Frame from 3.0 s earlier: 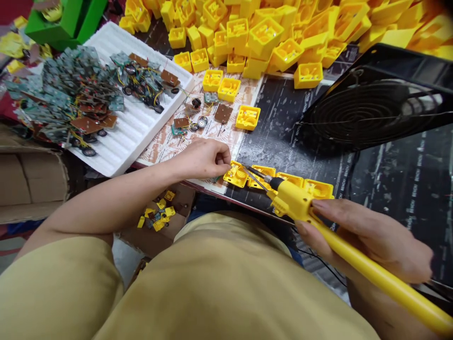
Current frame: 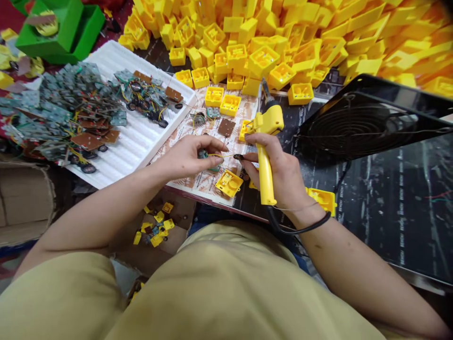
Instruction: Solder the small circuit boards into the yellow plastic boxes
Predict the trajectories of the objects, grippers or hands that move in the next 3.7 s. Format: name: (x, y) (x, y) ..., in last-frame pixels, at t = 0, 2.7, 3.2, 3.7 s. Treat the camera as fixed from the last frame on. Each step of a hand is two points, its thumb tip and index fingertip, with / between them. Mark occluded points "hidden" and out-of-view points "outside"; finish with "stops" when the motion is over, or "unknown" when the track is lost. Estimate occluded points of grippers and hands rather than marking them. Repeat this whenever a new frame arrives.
yellow soldering gun: (267, 132) (331, 214) (335, 210) (336, 216)
small wired circuit board assembly: (211, 161) (233, 181) hidden hidden
left hand: (223, 159)/(227, 151) (256, 173)/(254, 158) (249, 174)/(247, 178) (249, 176)/(245, 179)
right hand: (242, 162)/(243, 143) (339, 228)/(346, 203) (338, 219)/(350, 203) (340, 234)/(352, 206)

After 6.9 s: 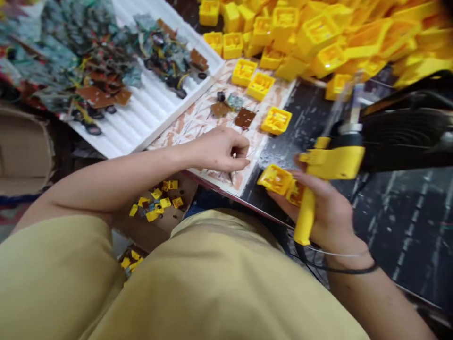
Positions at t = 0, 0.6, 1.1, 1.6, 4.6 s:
yellow soldering gun: (329, 165) (397, 211) (367, 227) (330, 221) hidden
left hand: (244, 162)/(235, 166) (256, 164)/(257, 165) (264, 166)/(260, 166) (268, 165)/(259, 169) (256, 174)/(254, 176)
right hand: (273, 193)/(281, 175) (349, 243)/(357, 214) (358, 238)/(392, 219) (323, 233)/(346, 242) unknown

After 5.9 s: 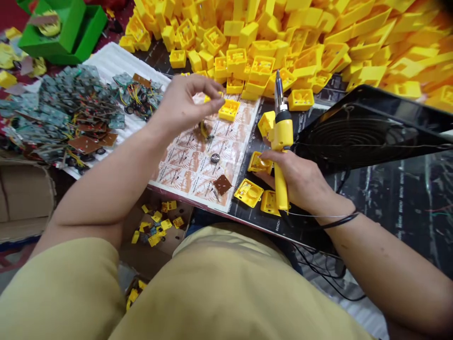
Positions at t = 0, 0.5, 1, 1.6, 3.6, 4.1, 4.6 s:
yellow soldering gun: (282, 140) (331, 167) (319, 188) (306, 211) hidden (315, 215) (332, 216)
yellow plastic box: (260, 162) (258, 179) (259, 180) (258, 179) (260, 180) stops
small wired circuit board assembly: (222, 184) (221, 185) (221, 186) hidden (239, 153) (240, 152) hidden
left hand: (227, 109)/(218, 110) (242, 167)/(243, 169) (245, 168)/(243, 171) (247, 168)/(242, 169) (244, 178)/(241, 181) stops
right hand: (261, 171)/(260, 158) (280, 200)/(288, 189) unknown

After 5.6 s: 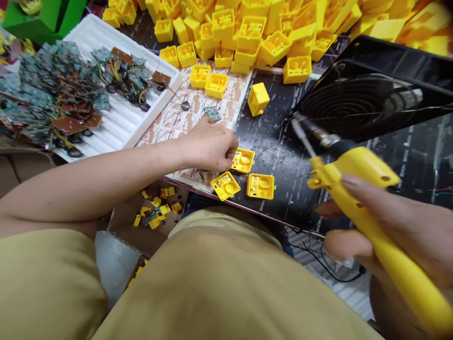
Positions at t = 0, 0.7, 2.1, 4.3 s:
yellow soldering gun: (354, 181) (303, 166) (301, 155) (305, 242)
yellow plastic box: (260, 186) (258, 178) (258, 170) (251, 180)
yellow plastic box: (243, 160) hidden (210, 143) (210, 143)
left hand: (226, 158)/(223, 162) (233, 186)/(248, 173) (199, 80)/(199, 92) (237, 174)/(233, 177)
right hand: (324, 217)/(331, 183) (264, 200)/(269, 181) (265, 183)/(267, 164) (308, 256)/(309, 251)

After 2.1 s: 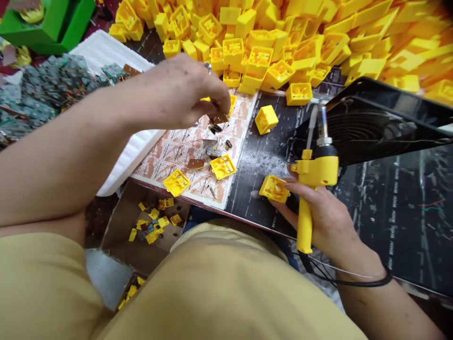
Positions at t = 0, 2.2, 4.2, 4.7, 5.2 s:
yellow soldering gun: (316, 176) (332, 266) hidden hidden (332, 247)
yellow plastic box: (275, 189) (262, 196) (261, 195) stops
left hand: (224, 106)/(216, 113) (251, 191)/(245, 193) (254, 187)/(254, 190) (250, 191)/(252, 196) (254, 185)/(253, 188)
right hand: (278, 200)/(284, 183) (336, 280)/(339, 277) unknown

